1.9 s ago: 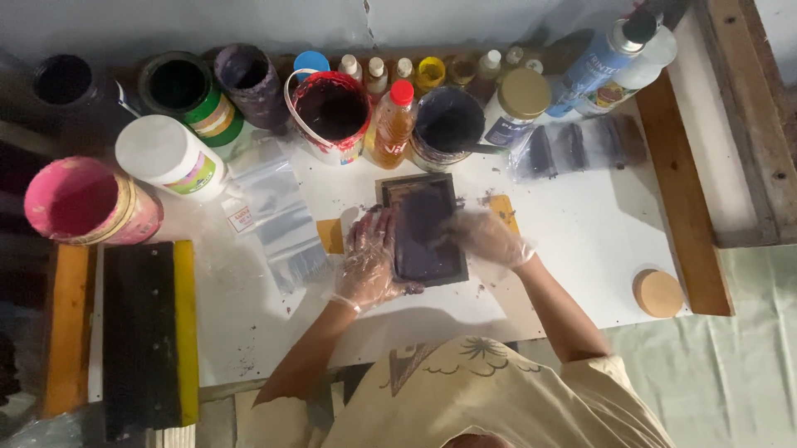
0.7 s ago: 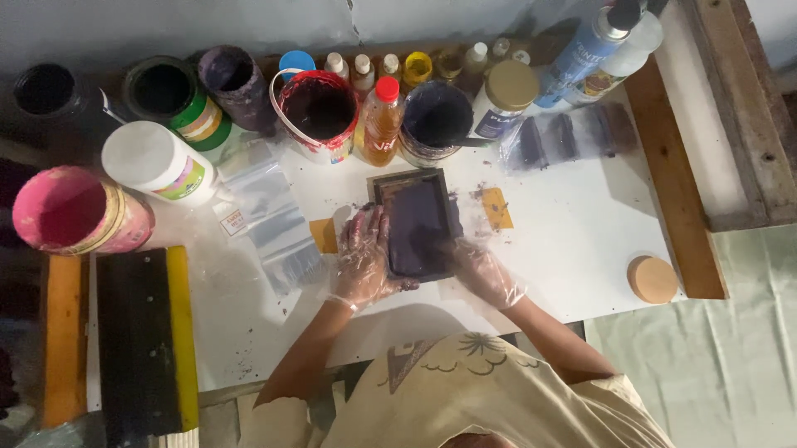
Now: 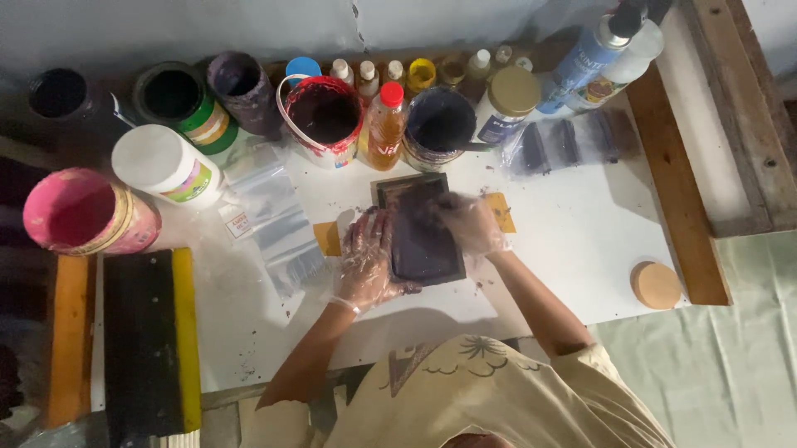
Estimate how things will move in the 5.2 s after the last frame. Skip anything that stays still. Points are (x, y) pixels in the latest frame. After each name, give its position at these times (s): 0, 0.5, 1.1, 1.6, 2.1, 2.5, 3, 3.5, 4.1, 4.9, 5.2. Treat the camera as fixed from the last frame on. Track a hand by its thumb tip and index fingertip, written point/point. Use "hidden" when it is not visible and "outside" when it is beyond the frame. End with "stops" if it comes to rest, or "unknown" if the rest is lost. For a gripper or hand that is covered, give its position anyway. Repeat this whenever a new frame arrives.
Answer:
small ink-covered squeegee: (437, 208) (425, 203) (434, 241) (436, 208) (424, 210) (433, 242) (439, 221) (420, 204) (434, 257) (439, 281) (434, 283)
right hand: (427, 207)/(433, 206) (432, 207)/(430, 200) (433, 245)/(430, 244) (433, 212)/(434, 207) (438, 210)/(431, 206) (444, 244)/(437, 234) (433, 221)/(434, 217) (427, 209)/(424, 204) (457, 260)/(449, 250) (429, 293)/(440, 274) (428, 307)/(436, 285)

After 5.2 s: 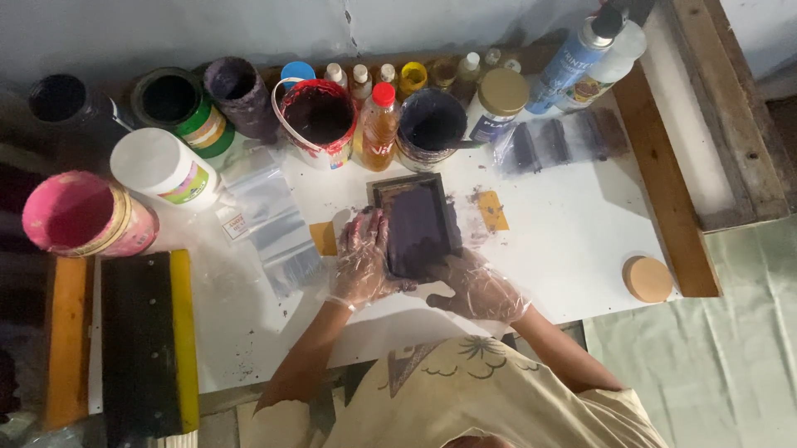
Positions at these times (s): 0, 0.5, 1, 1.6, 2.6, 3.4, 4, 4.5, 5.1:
small wooden screen-printing frame: (412, 230) (413, 231) (415, 232) (416, 232) (441, 230) (422, 235) (382, 238) (375, 237) (375, 236)
left hand: (416, 286)/(387, 216) (412, 282)/(381, 210) (370, 244)/(367, 231) (354, 235)/(352, 212) (372, 248)/(367, 238) (354, 224)/(340, 227) (360, 245)/(341, 242) (349, 240)/(334, 242) (353, 241)/(332, 244)
right hand: (425, 302)/(433, 281) (429, 283)/(433, 271) (444, 236)/(453, 231) (446, 235)/(455, 235) (475, 236)/(480, 227) (451, 234)/(459, 234) (411, 246)/(429, 233) (406, 243)/(421, 235) (404, 242)/(421, 237)

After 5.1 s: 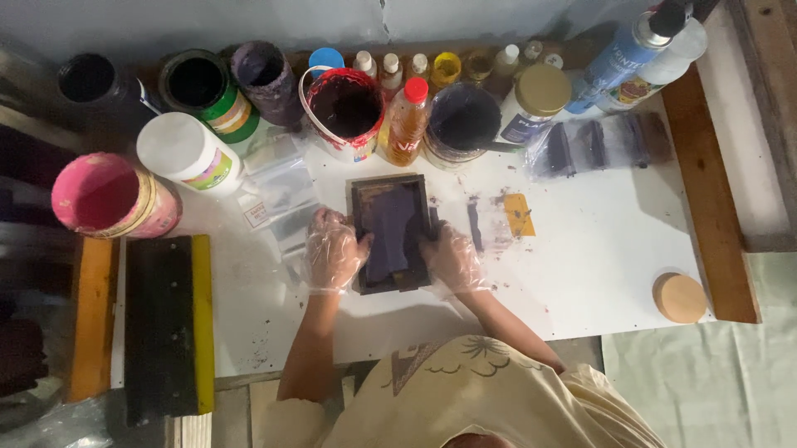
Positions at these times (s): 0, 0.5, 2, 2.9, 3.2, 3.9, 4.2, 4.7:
small ink-covered squeegee: (400, 279) (400, 279) (399, 272) (414, 222) (402, 196) (407, 263) (415, 216) (396, 259)
left hand: (370, 238)/(348, 239) (374, 242)/(343, 236) (384, 304)/(361, 214) stops
right hand: (422, 241)/(439, 237) (416, 241)/(442, 242) (401, 279)/(405, 273) (408, 228)/(410, 219) (396, 209)/(397, 200) (401, 265)/(403, 256) (407, 223)/(412, 210) (393, 262)/(401, 257)

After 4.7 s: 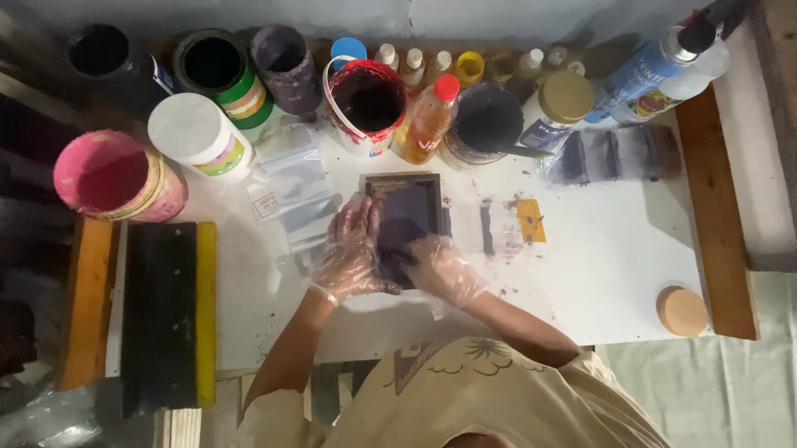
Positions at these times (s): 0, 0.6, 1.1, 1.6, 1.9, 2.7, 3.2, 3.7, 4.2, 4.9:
small ink-covered squeegee: (406, 255) (407, 257) (415, 190) (393, 224) (394, 253) (415, 232) (413, 241) (413, 228) (411, 221) (413, 201)
left hand: (398, 297)/(374, 209) (397, 296)/(377, 207) (397, 297)/(372, 205) (397, 295)/(375, 208) (396, 298)/(373, 207) (397, 294)/(374, 207) (395, 293)/(376, 207) (397, 297)/(375, 208) (383, 230)/(389, 200) (390, 266)/(378, 206)
right hand: (402, 258)/(411, 253) (400, 269)/(408, 259) (406, 198)/(410, 191) (388, 230)/(389, 220) (398, 263)/(396, 253) (419, 248)/(426, 250) (429, 239)/(425, 243) (419, 226)/(415, 224) (422, 217)/(425, 220) (421, 205)/(415, 202)

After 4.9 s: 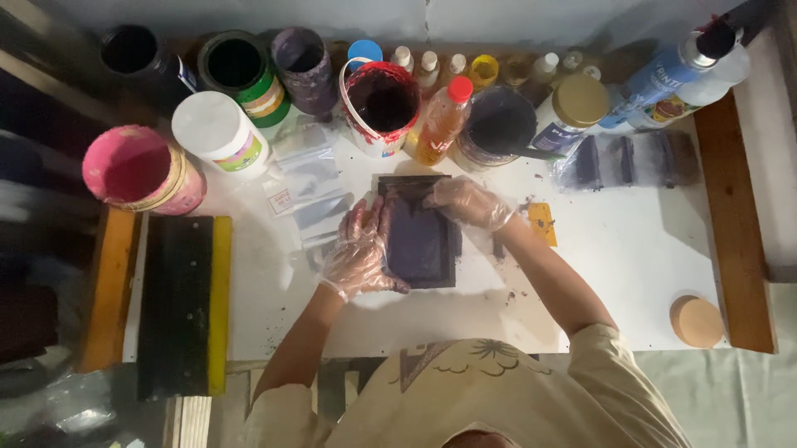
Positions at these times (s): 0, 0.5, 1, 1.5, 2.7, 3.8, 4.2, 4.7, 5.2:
small ink-covered squeegee: (423, 202) (429, 193) (422, 208) (426, 261) (427, 274) (427, 241) (418, 215) (418, 263) (422, 221)
left hand: (398, 265)/(389, 205) (405, 298)/(386, 207) stops
right hand: (431, 206)/(425, 202) (437, 203)/(431, 198) (428, 217)/(431, 217) (433, 268)/(430, 262) (418, 277)/(427, 283) (417, 235)/(421, 236) (412, 216)/(416, 211) (417, 267)/(418, 264) (418, 227)/(429, 229)

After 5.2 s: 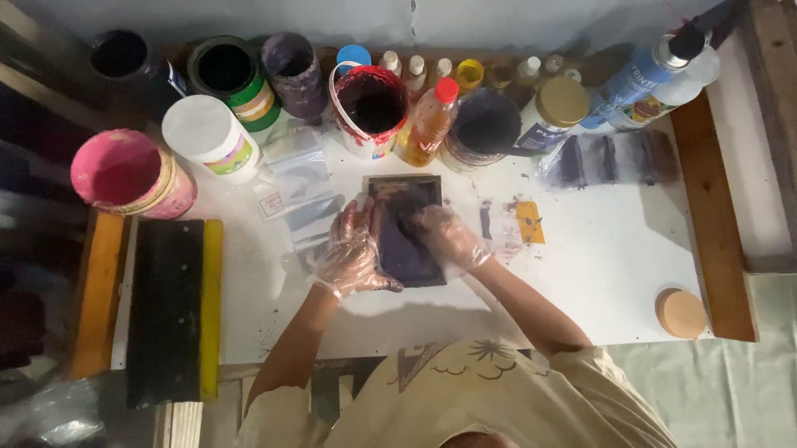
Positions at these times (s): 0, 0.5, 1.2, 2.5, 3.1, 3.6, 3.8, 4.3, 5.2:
small ink-covered squeegee: (415, 220) (419, 264) (412, 208) (412, 246) (415, 277) stops
left hand: (398, 292)/(377, 206) (399, 294)/(378, 209) (400, 292)/(378, 206) (400, 294)/(379, 208) (402, 281)/(379, 207) (390, 238)/(374, 201) (382, 233)/(366, 220) (384, 244)/(363, 239) (383, 239)/(362, 239)
right hand: (411, 226)/(421, 228) (426, 269)/(426, 275) (413, 220)/(417, 214) (420, 248)/(423, 245) (412, 290)/(416, 281) (422, 300)/(421, 272) (485, 246)/(474, 240) (524, 221)/(514, 215) (504, 218)/(526, 193)

